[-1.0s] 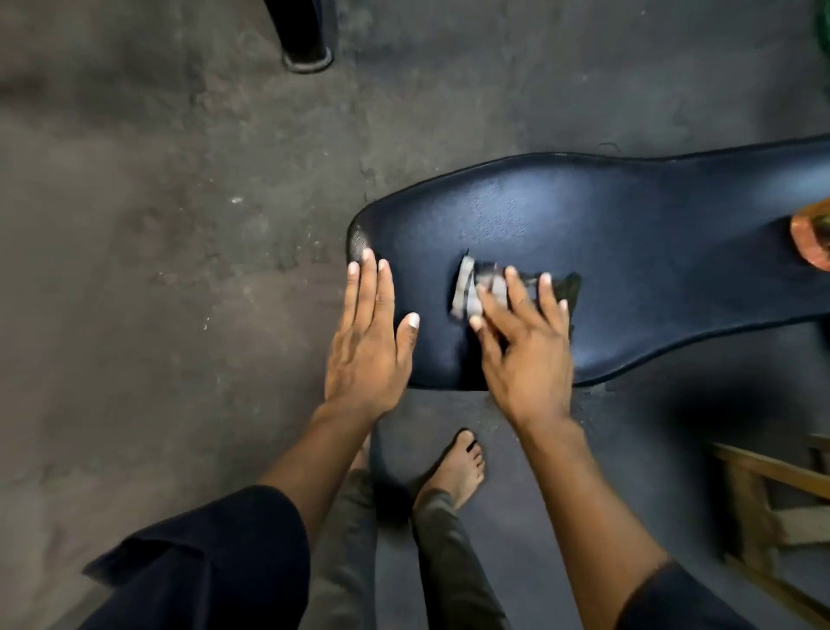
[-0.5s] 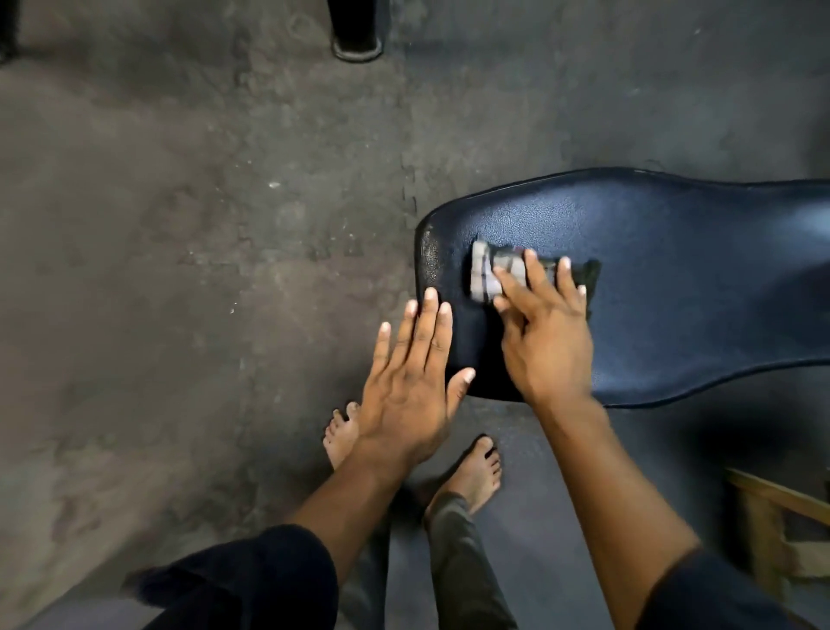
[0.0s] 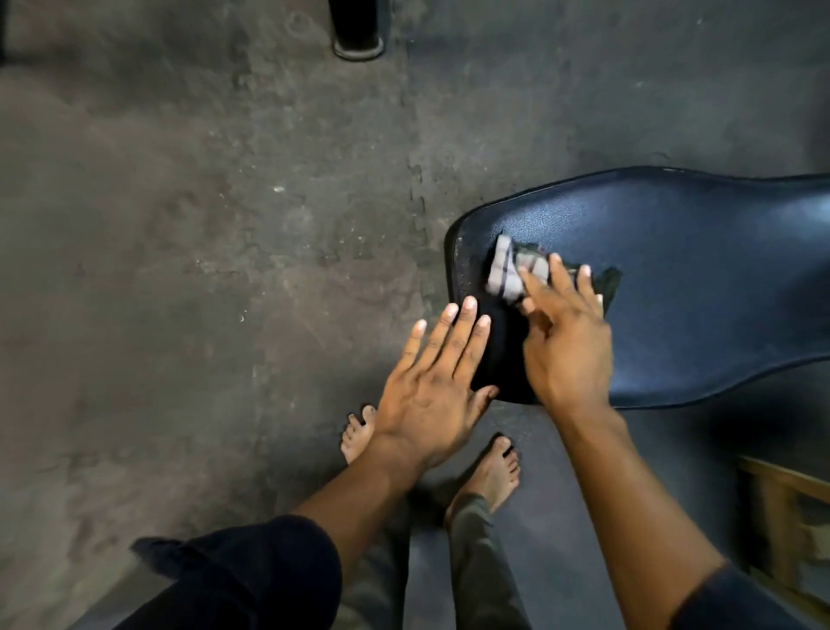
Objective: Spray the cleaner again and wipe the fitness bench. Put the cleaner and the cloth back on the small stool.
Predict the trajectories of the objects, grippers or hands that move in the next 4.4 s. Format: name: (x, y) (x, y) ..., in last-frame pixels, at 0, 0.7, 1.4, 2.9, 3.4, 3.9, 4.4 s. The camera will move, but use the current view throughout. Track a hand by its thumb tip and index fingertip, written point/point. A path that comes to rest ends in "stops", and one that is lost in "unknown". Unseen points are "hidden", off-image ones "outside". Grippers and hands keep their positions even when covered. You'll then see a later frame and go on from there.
checkered cloth: (539, 275) (535, 368) (635, 369) outside outside outside outside
left hand: (485, 384)/(474, 316) (491, 331)/(484, 276) (570, 403)/(568, 335) outside outside outside outside
right hand: (537, 310)/(526, 269) (508, 420)/(487, 374) (630, 413)/(624, 362) outside outside outside outside

